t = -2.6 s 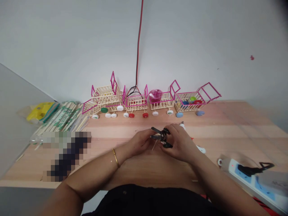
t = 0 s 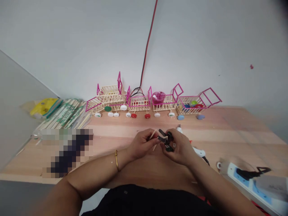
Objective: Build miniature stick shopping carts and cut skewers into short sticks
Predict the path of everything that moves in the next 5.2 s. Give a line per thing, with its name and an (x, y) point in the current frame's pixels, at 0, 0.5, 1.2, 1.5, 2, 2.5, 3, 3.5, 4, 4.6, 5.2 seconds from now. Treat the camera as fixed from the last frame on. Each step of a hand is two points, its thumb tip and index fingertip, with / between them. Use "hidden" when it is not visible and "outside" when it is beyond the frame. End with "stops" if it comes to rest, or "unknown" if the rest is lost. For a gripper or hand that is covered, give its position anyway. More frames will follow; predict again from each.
black wire-stripper pliers: (168, 140) (168, 141) (167, 141) (167, 140) (167, 140) (172, 138) (170, 139) (164, 140) (163, 141) (161, 143) (159, 146)
left hand: (161, 140)/(159, 141) (159, 139)/(160, 141) (158, 140)/(159, 142) (158, 140)/(160, 141) (157, 138)/(158, 139) (156, 141)/(162, 141) (156, 137)/(161, 134) (157, 137)/(162, 132) (155, 136)/(161, 130) (156, 137)/(161, 130) (156, 139)/(161, 138)
right hand: (163, 144)/(166, 137) (163, 145)/(166, 136) (163, 145)/(165, 137) (163, 146)/(165, 137) (163, 145)/(165, 134) (165, 140)/(169, 129) (164, 143)/(165, 130) (162, 146)/(162, 133) (161, 147)/(161, 133) (160, 148)/(160, 135) (161, 152)/(157, 140)

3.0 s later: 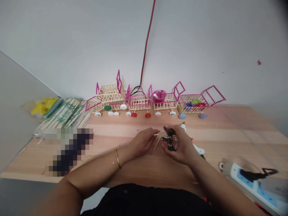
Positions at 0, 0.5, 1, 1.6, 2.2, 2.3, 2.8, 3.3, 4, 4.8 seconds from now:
black wire-stripper pliers: (171, 139) (165, 140) (164, 140) (162, 143) (160, 146) (160, 146) (160, 146) (168, 139) stops
pair of short wooden sticks: (158, 134) (159, 132) (158, 131) (157, 132) (158, 133) (158, 133) (160, 134) (148, 128) (156, 132) (156, 131)
left hand: (156, 137)/(161, 134) (157, 137)/(162, 131) (155, 136)/(161, 129) (156, 136)/(162, 130) (156, 139)/(162, 138) (157, 139)/(162, 138) (156, 139)/(160, 140) (151, 123)/(153, 125) (156, 134)/(161, 136) (156, 135)/(159, 137)
right hand: (164, 143)/(166, 130) (162, 146)/(162, 132) (161, 147)/(161, 133) (161, 148)/(160, 135) (161, 152)/(158, 140) (161, 152)/(158, 140) (160, 153)/(158, 140) (163, 143)/(166, 129) stops

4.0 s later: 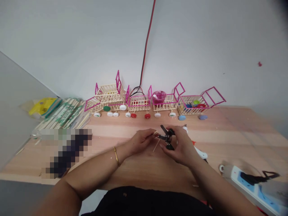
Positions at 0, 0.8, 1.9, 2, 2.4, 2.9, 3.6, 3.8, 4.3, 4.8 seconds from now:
black wire-stripper pliers: (169, 138) (168, 138) (165, 145) (169, 144) (175, 144) (176, 145) (174, 144) (176, 143) (180, 140) (176, 144)
pair of short wooden sticks: (156, 134) (155, 133) (155, 131) (157, 133) (162, 142) (163, 142) (165, 141) (165, 141) (159, 133) (153, 133)
left hand: (155, 135)/(160, 137) (155, 137)/(158, 139) (151, 137)/(156, 133) (152, 137)/(157, 134) (158, 141)/(162, 138) (160, 143)/(165, 140) (160, 143)/(165, 140) (159, 143)/(165, 139) (159, 138)/(153, 119) (155, 130)/(155, 131)
right hand: (163, 143)/(166, 129) (162, 143)/(166, 129) (161, 150)/(158, 131) (164, 147)/(164, 132) (165, 145)/(169, 140) (166, 146)/(167, 141) (166, 144)/(167, 141) (166, 144)/(168, 140) (170, 138)/(172, 136) (164, 143)/(168, 140)

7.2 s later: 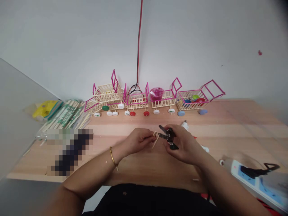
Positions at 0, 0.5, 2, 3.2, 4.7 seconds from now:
black wire-stripper pliers: (170, 137) (166, 140) stops
pair of short wooden sticks: (154, 134) (155, 139) (157, 141) (154, 139) (152, 138)
left hand: (156, 138)/(154, 143) (153, 141)/(159, 142) (154, 144)/(160, 146) (156, 140)/(158, 143) (156, 140)/(155, 145)
right hand: (168, 143)/(164, 129) (168, 148)/(162, 134) (166, 149)/(162, 136) (165, 146)/(164, 138) (167, 148)/(166, 142)

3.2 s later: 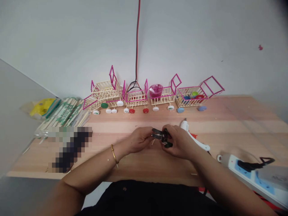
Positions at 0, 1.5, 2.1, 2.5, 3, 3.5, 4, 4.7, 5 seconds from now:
black wire-stripper pliers: (164, 137) (164, 138) (173, 135) (163, 138) (156, 148) (155, 150) (154, 151) (155, 150) (158, 146)
pair of short wooden sticks: (153, 136) (152, 135) (157, 133) (144, 125) (140, 121) (141, 122) (144, 122) (149, 122) (147, 120)
left hand: (155, 137)/(157, 140) (155, 137)/(154, 142) (156, 134)/(159, 137) (146, 122)/(147, 121) (140, 114)/(141, 117) (142, 117)/(143, 117) (145, 118)/(145, 118) (152, 119)/(148, 122) (147, 116)/(146, 117)
right hand: (164, 143)/(163, 135) (166, 144)/(165, 139) (164, 139)/(166, 132) (159, 145)/(159, 131) (156, 155)/(151, 139) (156, 158)/(150, 142) (155, 160)/(149, 142) (156, 160)/(150, 140) (157, 154)/(152, 136)

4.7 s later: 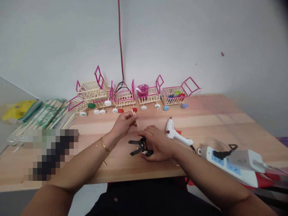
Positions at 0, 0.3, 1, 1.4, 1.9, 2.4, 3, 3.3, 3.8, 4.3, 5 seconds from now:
pair of short wooden sticks: (136, 120) (134, 119) (136, 122) (138, 124) (147, 123) (149, 125) (147, 128) (148, 127) stops
left hand: (138, 117)/(135, 120) (134, 114)/(133, 116) (134, 115)/(132, 117) (138, 118)/(136, 119) (141, 124)/(139, 125) (144, 131)/(145, 131) (145, 134)/(142, 136) (146, 134)/(145, 134) (145, 132)/(146, 132) stops
right hand: (143, 155)/(137, 137) (144, 149)/(139, 133) (146, 134)/(145, 132) (145, 136)/(144, 132) (156, 123)/(156, 122) (150, 125)/(148, 125) (145, 132)/(142, 133) (145, 130)/(142, 130) stops

